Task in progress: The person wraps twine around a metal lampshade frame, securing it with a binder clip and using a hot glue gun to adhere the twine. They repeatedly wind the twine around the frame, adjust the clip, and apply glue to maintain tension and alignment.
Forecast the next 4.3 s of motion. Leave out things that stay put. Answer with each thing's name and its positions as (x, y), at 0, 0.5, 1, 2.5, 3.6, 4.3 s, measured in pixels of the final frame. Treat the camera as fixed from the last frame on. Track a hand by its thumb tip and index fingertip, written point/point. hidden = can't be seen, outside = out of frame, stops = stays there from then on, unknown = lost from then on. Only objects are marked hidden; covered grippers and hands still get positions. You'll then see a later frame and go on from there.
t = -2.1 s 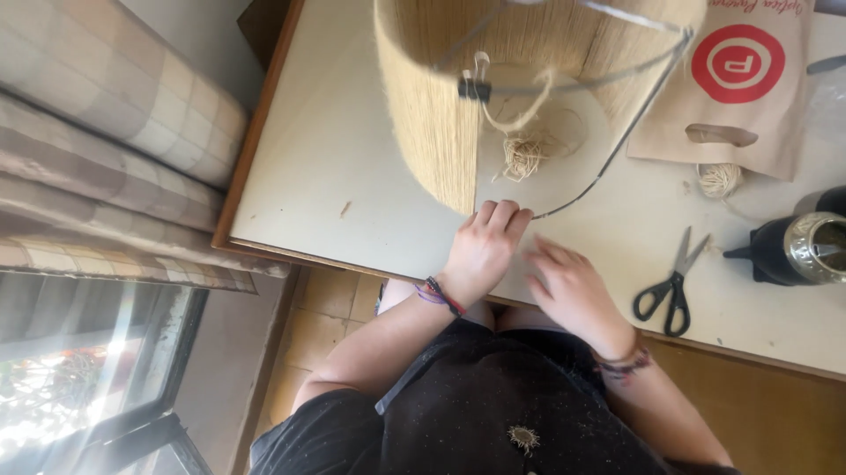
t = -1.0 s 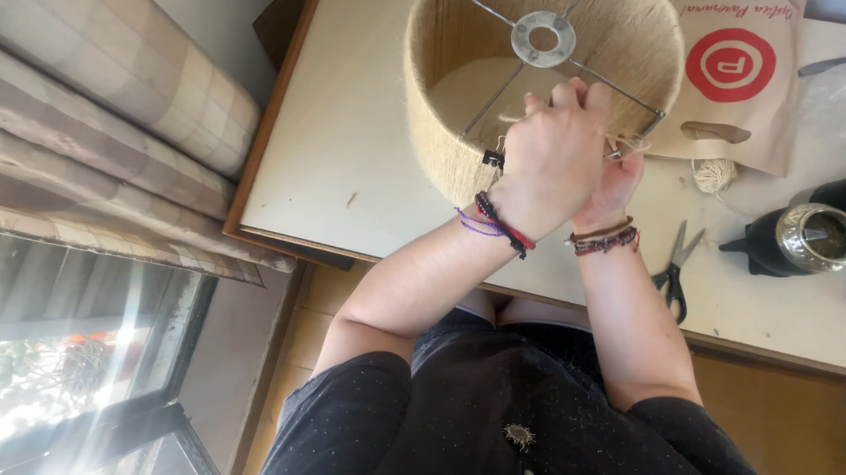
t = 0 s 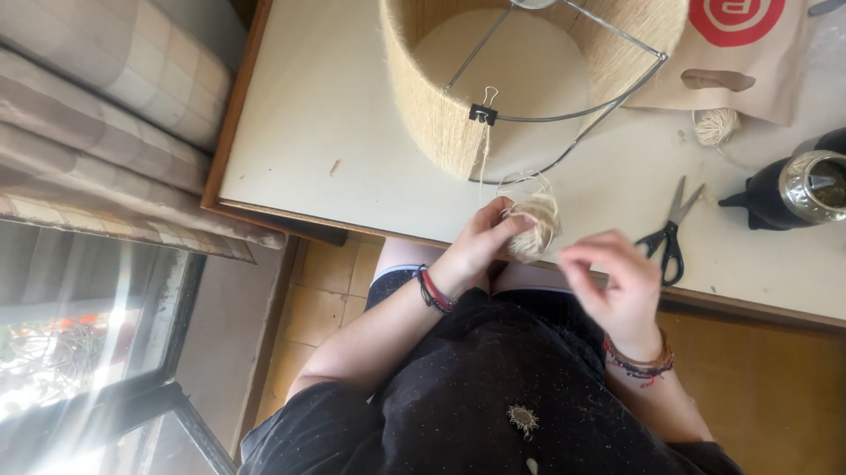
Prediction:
twine-wrapped lampshade frame: (529, 63) (529, 63) (529, 63) (529, 63) (529, 63) (548, 66)
black binder clip: (482, 115) (482, 115) (482, 115) (482, 115) (577, 102) (612, 190)
ball of twine: (531, 227) (544, 224) (556, 227) (628, 194) hidden (655, 139)
left hand: (536, 219)/(531, 220) (548, 204)/(523, 211) (544, 241)/(535, 219) (432, 263)/(443, 222) (472, 178)/(480, 181) (458, 192)/(467, 195)
right hand: (560, 252)/(560, 248) (568, 246)/(576, 238) (576, 248)/(583, 237) (647, 214)/(657, 201) (570, 111)/(580, 97) (491, 189)/(494, 181)

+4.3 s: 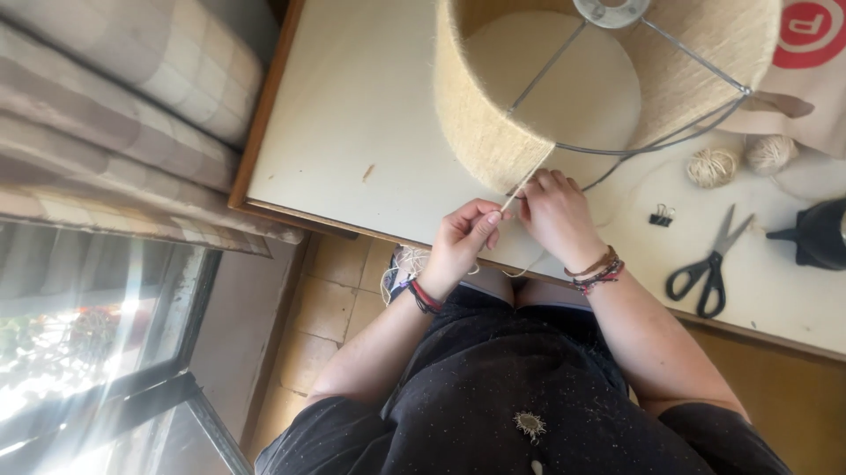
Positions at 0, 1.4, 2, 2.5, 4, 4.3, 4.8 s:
twine-wrapped lampshade frame: (598, 79) (613, 67) (612, 57) (621, 62) (614, 69) (615, 62) (628, 56)
left hand: (498, 211)/(508, 214) (506, 216)/(503, 189) (646, 120)/(651, 103) (667, 108)/(653, 105) (545, 228)/(540, 242) (551, 229)/(542, 248) (554, 213)/(551, 236)
right hand: (526, 203)/(529, 195) (554, 214)/(567, 226) (585, 151)/(594, 160) (728, 49)/(710, 42) (684, 61)/(689, 33) (690, 60)/(675, 48) (612, 267)/(599, 274)

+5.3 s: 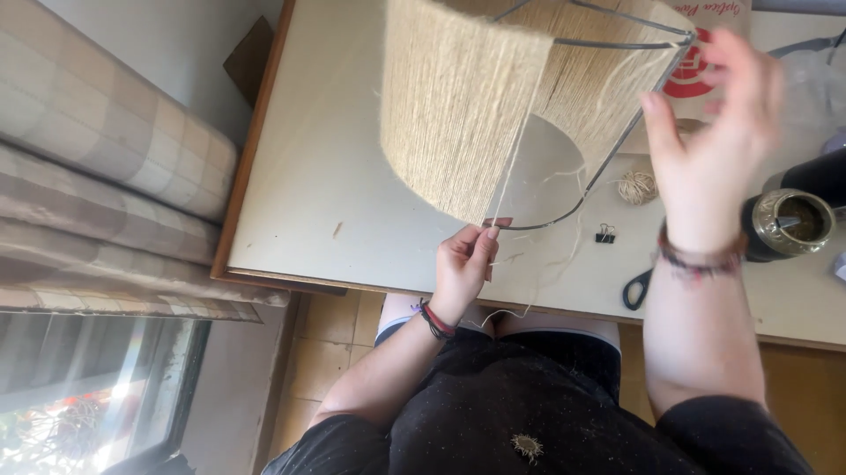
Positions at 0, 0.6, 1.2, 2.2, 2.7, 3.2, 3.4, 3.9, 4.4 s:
twine-wrapped lampshade frame: (526, 95) (517, 97) (510, 93) (515, 93) (514, 88) (524, 101) (529, 105) (532, 112) (537, 99)
left hand: (492, 230)/(494, 254) (493, 232)/(500, 251) (498, 229)/(509, 235) (498, 226)/(512, 231) (496, 219)/(496, 246) (502, 226)/(507, 246) (501, 232)/(489, 231) (504, 241)/(495, 241) (487, 244)/(476, 239)
right hand: (650, 90)/(707, 47) (638, 201)/(624, 204) (588, 146)/(610, 109) (607, 92)/(632, 77) (605, 248)/(611, 275) (521, 199)/(516, 186) (529, 201)/(518, 189) (514, 221)/(522, 228) (501, 229)/(519, 237)

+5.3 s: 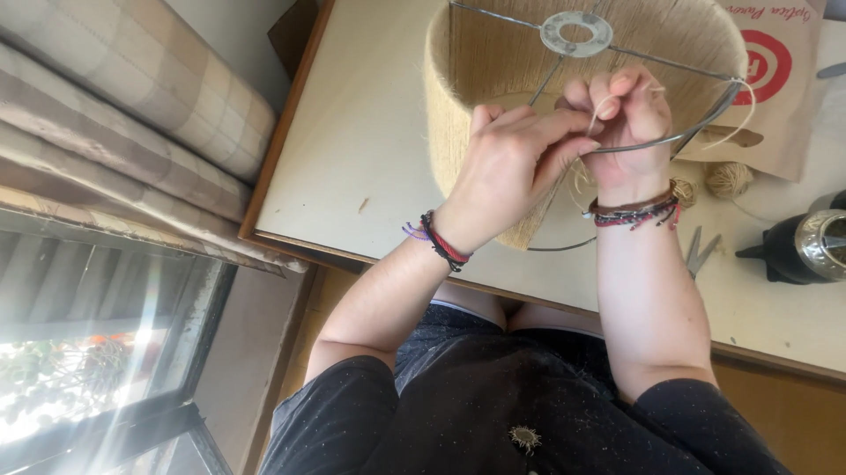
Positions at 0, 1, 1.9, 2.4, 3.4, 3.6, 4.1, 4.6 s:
twine-wrapped lampshade frame: (579, 108) (581, 120) (597, 98) (599, 96) (570, 81) (558, 79) (586, 93) (590, 99)
left hand: (591, 146)/(589, 137) (571, 177)/(570, 177) (534, 254)/(543, 234) (537, 231)/(541, 242) (534, 217)/(540, 223) (532, 209)/(537, 216) (540, 216)/(542, 214) (532, 222)/(527, 246)
right hand: (646, 88)/(624, 96) (573, 197)/(588, 143) (588, 125)/(601, 109) (642, 199)/(630, 199) (672, 245)/(666, 264) (606, 290)/(617, 310) (566, 182)/(557, 174) (565, 189)/(555, 193)

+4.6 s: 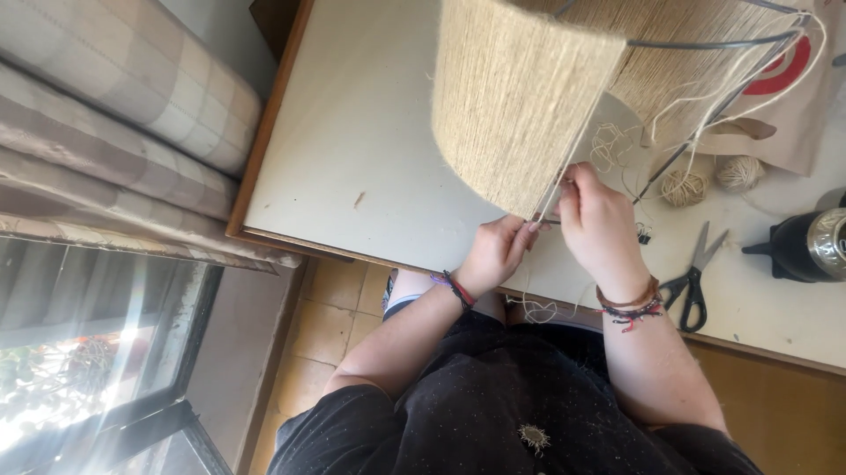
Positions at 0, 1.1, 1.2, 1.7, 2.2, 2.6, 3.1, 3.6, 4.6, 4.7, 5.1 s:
twine-wrapped lampshade frame: (601, 90) (607, 82) (611, 79) (605, 87) (609, 90) (605, 100) (614, 95) (608, 88) (630, 96) (636, 99) (639, 100)
left hand: (536, 221)/(530, 245) (515, 240)/(501, 237) (545, 226)/(526, 230) (615, 145)/(596, 141) (634, 164)/(612, 177) (622, 188)/(609, 191) (516, 258)/(524, 274) (537, 229)/(545, 235) (554, 229)/(561, 245) (556, 233)/(560, 246) (504, 229)/(508, 252)
right hand: (571, 186)/(560, 189) (541, 215)/(562, 227) (553, 213)/(567, 226) (616, 122)/(603, 140) (628, 125)/(617, 133) (622, 200)/(639, 169) (680, 99)/(667, 82) (708, 145)/(697, 154) (588, 208)/(582, 196) (593, 203)/(583, 194) (610, 200)/(600, 193)

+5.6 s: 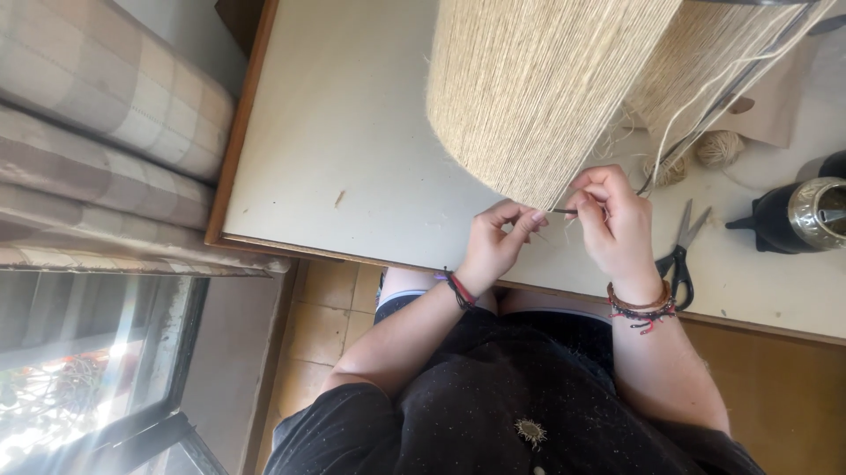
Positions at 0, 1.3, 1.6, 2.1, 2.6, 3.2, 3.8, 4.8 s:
twine-wrapped lampshade frame: (608, 82) (595, 88) (593, 86) (594, 84) (592, 86) (592, 80) (569, 89) (582, 102)
black binder clip: hidden (624, 218) (636, 216) (716, 183) (619, 106) (526, 162) stops
ball of twine: (665, 169) (665, 169) (665, 169) (665, 169) (665, 169) (629, 182) (559, 161) (665, 133)
left hand: (545, 212)/(543, 224) (518, 212)/(522, 218) (516, 214)/(520, 218) (517, 216)/(519, 222) (516, 219)/(521, 221) (510, 212)/(515, 218) (487, 219)/(480, 216) (647, 169)/(661, 118)
right hand: (582, 193)/(574, 186) (620, 225)/(621, 210) (630, 221)/(632, 211) (732, 174)/(738, 174) (636, 91)/(667, 47) (620, 213)/(626, 190) (588, 210)/(577, 191) (611, 205)/(613, 189)

